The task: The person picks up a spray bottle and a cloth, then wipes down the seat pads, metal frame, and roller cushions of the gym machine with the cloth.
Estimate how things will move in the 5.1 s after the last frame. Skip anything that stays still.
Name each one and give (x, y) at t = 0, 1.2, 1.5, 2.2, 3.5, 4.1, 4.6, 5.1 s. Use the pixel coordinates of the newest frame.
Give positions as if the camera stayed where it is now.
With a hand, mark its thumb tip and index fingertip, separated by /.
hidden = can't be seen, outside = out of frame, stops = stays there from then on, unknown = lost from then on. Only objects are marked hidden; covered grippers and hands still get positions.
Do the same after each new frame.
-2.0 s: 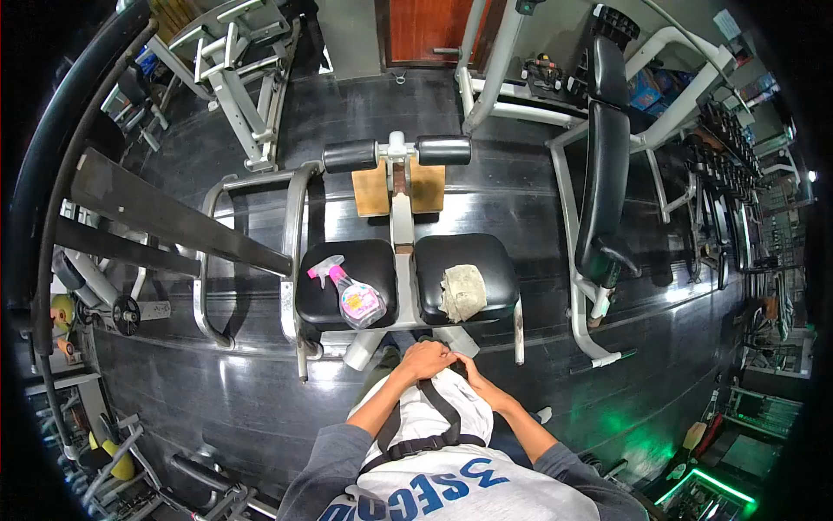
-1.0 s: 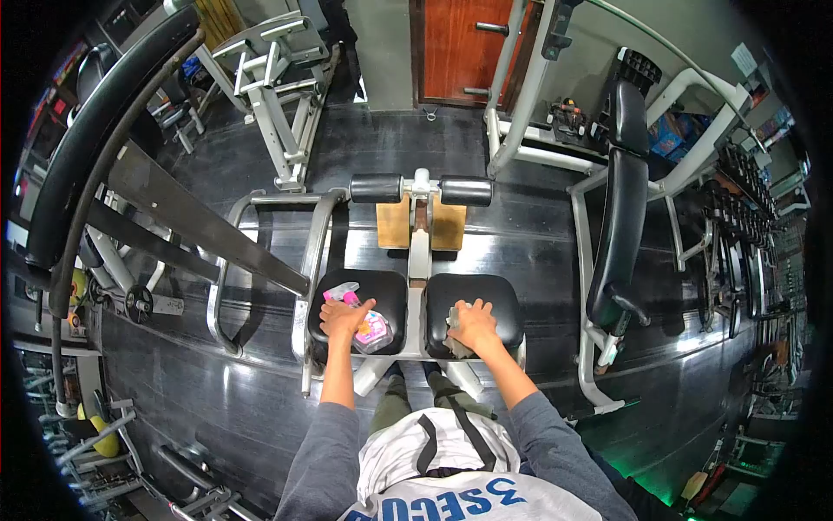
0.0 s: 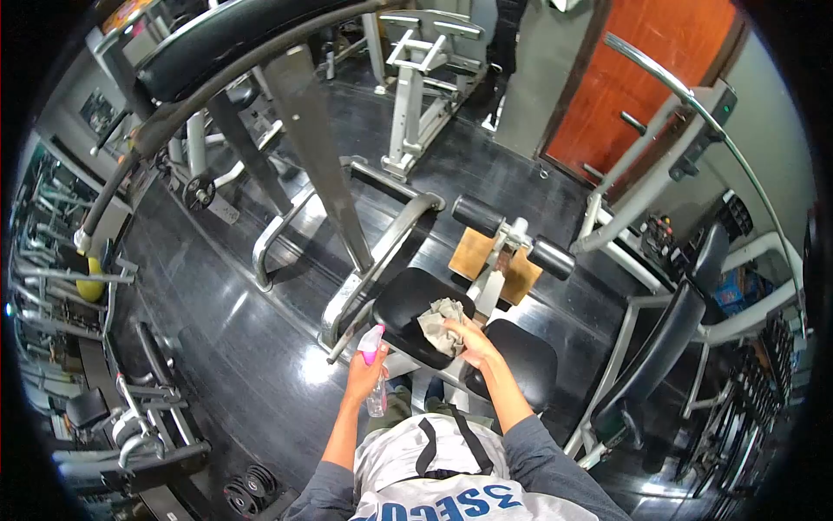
clear spray bottle with pink nozzle: (375, 370) (324, 351) (323, 350) (332, 354) (336, 373) (329, 376) (329, 377) (338, 372)
beige cleaning cloth: (442, 326) (380, 298) (376, 313) (381, 319) (367, 317) (381, 325) (395, 334) (389, 327)
left hand: (385, 346)/(383, 347) (338, 330)/(343, 332) (336, 327)/(342, 325) (347, 332)/(352, 330) (340, 355)/(343, 348) (333, 350)/(338, 346) (335, 353)/(341, 351) (348, 349)/(354, 344)
right hand: (443, 321)/(441, 310) (390, 304)/(383, 289) (391, 325)/(373, 314) (399, 331)/(378, 321) (377, 318)/(370, 315) (399, 339)/(384, 335) (410, 346)/(398, 347) (400, 345)/(387, 341)

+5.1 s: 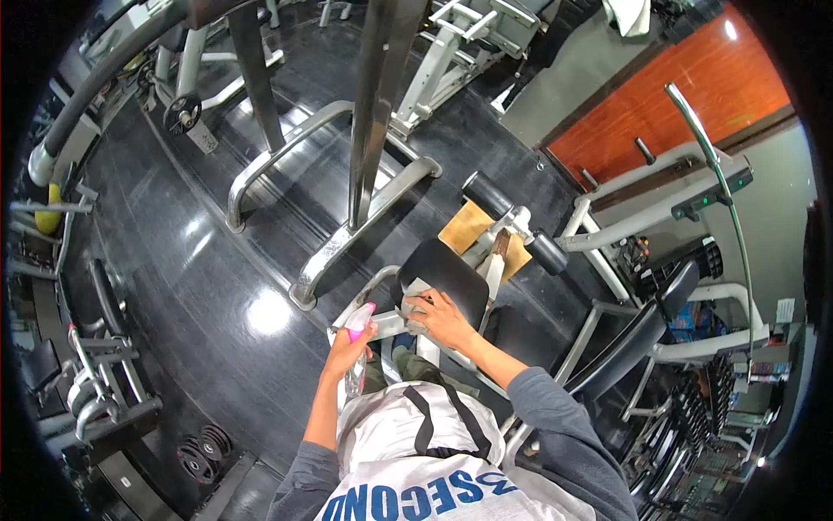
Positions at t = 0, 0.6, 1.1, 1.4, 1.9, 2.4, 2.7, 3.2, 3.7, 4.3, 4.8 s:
clear spray bottle with pink nozzle: (357, 349) (362, 340) (368, 334) (371, 332) (380, 335) (386, 332) (394, 320) (392, 319) (397, 336) (413, 374) (430, 346)
beige cleaning cloth: (416, 303) (405, 298) (431, 300) (419, 291) (440, 312) (467, 338) (442, 315) (434, 323) (457, 339) (461, 350) (463, 342)
left hand: (375, 325)/(374, 317) (383, 317)/(381, 305) (389, 312)/(386, 303) (392, 313)/(391, 307) (406, 319)/(404, 313) (410, 316)/(411, 306) (419, 304)/(416, 293) (418, 301)/(416, 296) (416, 314)/(412, 304) (426, 346)/(414, 330) (451, 322)/(441, 307)
right hand: (425, 324)/(411, 318) (418, 306)/(403, 289) (437, 309)/(430, 294) (429, 302)/(425, 286) (442, 322)/(444, 306) (466, 348)/(471, 334) (435, 329)/(436, 310) (426, 337)/(423, 326) (452, 354)/(448, 349) (462, 359)/(458, 349) (456, 344)/(458, 340)

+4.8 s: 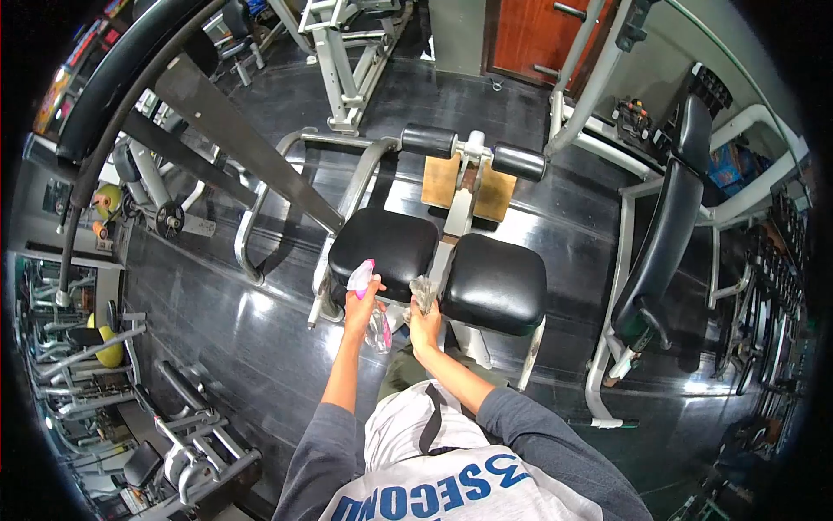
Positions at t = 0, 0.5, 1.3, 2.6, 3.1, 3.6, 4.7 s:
clear spray bottle with pink nozzle: (372, 309) (370, 294) (361, 283) (370, 284) (359, 282) (355, 286) (351, 280)
beige cleaning cloth: (423, 292) (424, 273) (418, 267) (443, 225) (403, 256) (407, 248) (390, 241)
left hand: (377, 278)/(373, 268) (384, 262)/(379, 254) (381, 254)/(385, 260) (391, 252)/(391, 264) (374, 258)/(375, 251) (369, 260)/(371, 249) (356, 253)/(360, 257)
right hand: (413, 297)/(419, 292) (417, 274)/(422, 271) (418, 285)/(431, 259) (449, 228)/(452, 215) (419, 264)/(409, 251) (421, 259)/(409, 241) (405, 249)/(390, 234)

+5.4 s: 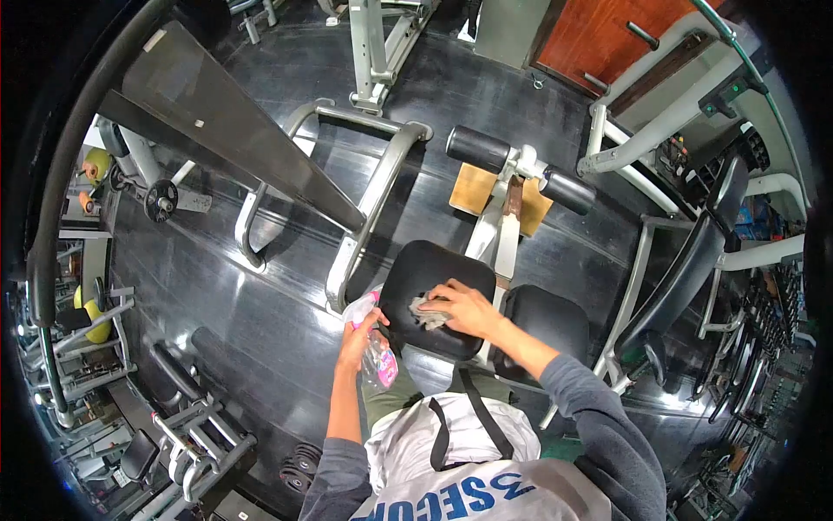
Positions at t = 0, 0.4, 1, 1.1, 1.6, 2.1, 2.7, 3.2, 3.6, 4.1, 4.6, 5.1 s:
clear spray bottle with pink nozzle: (374, 343) (370, 344) (374, 344) (371, 347) (353, 350) (341, 351) (351, 349) (366, 323) (362, 304) (366, 299) (368, 286) (367, 285)
beige cleaning cloth: (428, 311) (415, 282) (394, 308) (400, 291) (385, 276) (370, 299) (384, 273) (383, 272) (392, 258) (408, 246) (418, 258) (429, 262)
left hand: (378, 310)/(379, 305) (379, 313)/(381, 301) (378, 318)/(379, 306) (374, 320)/(376, 309) (353, 320)/(356, 312) (335, 322)/(339, 313) (350, 319)/(354, 311) (376, 298)/(377, 289) (381, 281)/(383, 280) (387, 282)/(389, 280) (385, 273)/(387, 276) (385, 271)/(386, 278)
right hand: (449, 316)/(422, 309) (431, 292)/(415, 279) (410, 307)/(385, 302) (418, 293)/(393, 287) (391, 274)/(381, 273) (379, 301)/(374, 289) (394, 274)/(385, 270) (394, 265)/(387, 264) (398, 254)/(394, 259) (418, 244)/(410, 244) (424, 275)/(406, 263) (443, 281)/(417, 270)

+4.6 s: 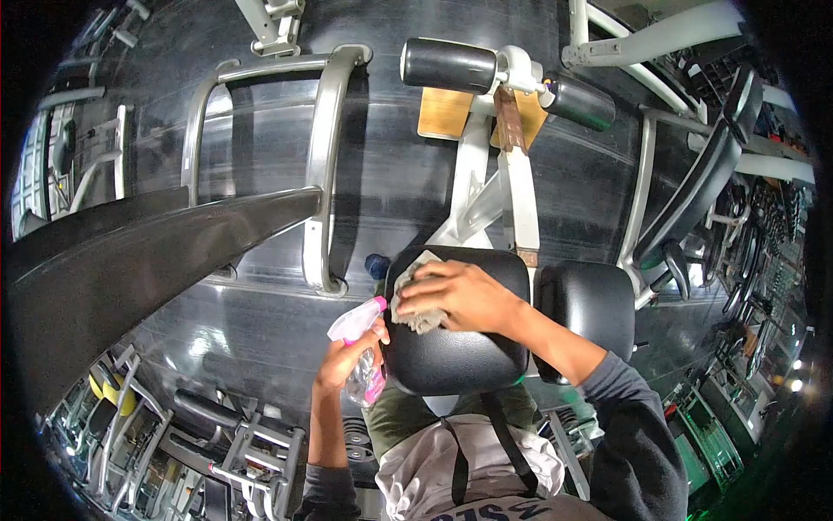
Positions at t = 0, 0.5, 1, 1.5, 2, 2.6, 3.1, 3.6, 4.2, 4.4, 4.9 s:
clear spray bottle with pink nozzle: (363, 353) (361, 352) (363, 354) (364, 370) (419, 390) (422, 380) (419, 376) (418, 374) (418, 373) (422, 376) (459, 380)
beige cleaning cloth: (418, 294) (435, 292) (410, 276) (421, 260) (437, 268) (443, 272) (469, 232) (463, 271) (478, 268) (505, 316) (505, 268)
left hand: (378, 327)/(382, 324) (378, 324)/(381, 328) (375, 321)/(381, 308) (377, 334)/(382, 323) (412, 336)/(429, 351) (408, 323)/(428, 336) (405, 322)/(427, 334) (404, 323)/(426, 335) (400, 317)/(425, 333) (390, 318)/(431, 335) (454, 333)/(469, 333)
right hand: (435, 316)/(404, 313) (462, 313)/(423, 317) (430, 291)/(395, 287) (437, 265)/(410, 258) (459, 276)/(427, 273) (464, 269)/(436, 269) (485, 239)/(468, 229) (481, 277)/(452, 271) (496, 276)/(472, 266) (519, 329)/(493, 329) (521, 278)/(501, 265)

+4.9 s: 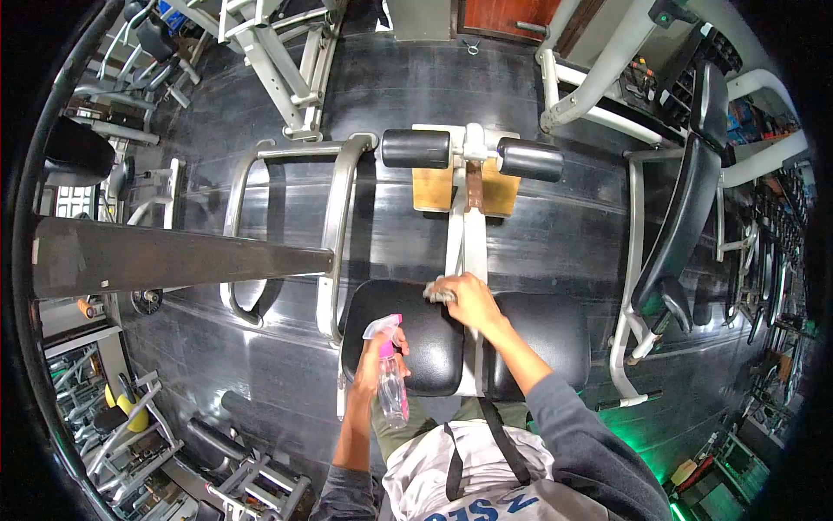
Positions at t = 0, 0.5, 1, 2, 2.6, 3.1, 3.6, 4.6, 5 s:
clear spray bottle with pink nozzle: (389, 371) (410, 369) (408, 371) (379, 409) (328, 436) (317, 425) (308, 430) (300, 441) (310, 441)
beige cleaning cloth: (439, 293) (440, 274) (460, 312) (433, 326) (362, 396) (362, 421) (339, 389) (343, 341) (337, 338)
left hand: (383, 329)/(401, 336) (421, 337)/(427, 342) (415, 331)/(425, 340) (377, 374)/(389, 360) (322, 408)/(334, 417) (322, 403)/(327, 411) (314, 407)/(321, 415) (296, 419)/(307, 413) (301, 419)/(312, 415)
right hand: (454, 301)/(436, 291) (450, 282)/(440, 273) (464, 327)/(468, 306) (445, 335)/(433, 322) (359, 396)/(353, 379) (360, 422)/(359, 406) (347, 397)/(340, 377) (341, 362)/(339, 353) (345, 362)/(346, 354)

